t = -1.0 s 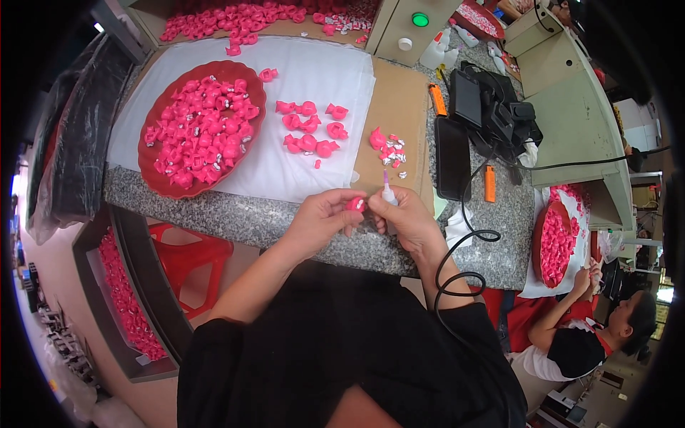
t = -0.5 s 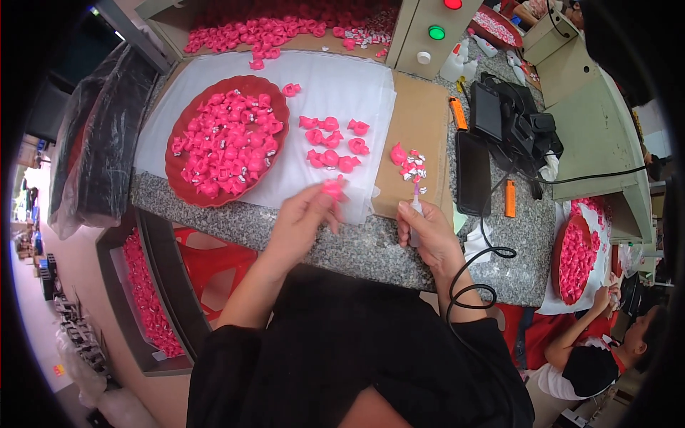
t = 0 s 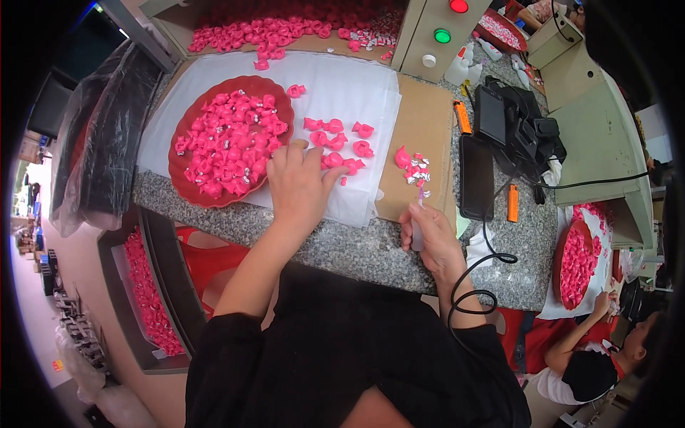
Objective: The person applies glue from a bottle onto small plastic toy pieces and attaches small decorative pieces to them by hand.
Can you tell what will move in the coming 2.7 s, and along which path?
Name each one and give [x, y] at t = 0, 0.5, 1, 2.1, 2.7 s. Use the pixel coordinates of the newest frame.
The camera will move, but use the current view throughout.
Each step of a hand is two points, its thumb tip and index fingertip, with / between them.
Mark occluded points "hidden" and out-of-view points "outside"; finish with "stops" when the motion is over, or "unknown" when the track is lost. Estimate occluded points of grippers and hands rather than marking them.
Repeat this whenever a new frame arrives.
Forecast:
small glue bottle with purple nozzle: [417, 225] [418, 219] [440, 218] [428, 225] [431, 221]
small pink plastic toy: [352, 166] [358, 193] [371, 201] stops
left hand: [337, 171]/[322, 154] [363, 206]/[363, 187] [376, 215]/[377, 199] [376, 215]/[373, 200] [369, 215]/[376, 201]
right hand: [411, 207]/[406, 223] [427, 211]/[417, 203] [431, 222]/[441, 208] [414, 230]/[428, 218] [419, 226]/[431, 216]

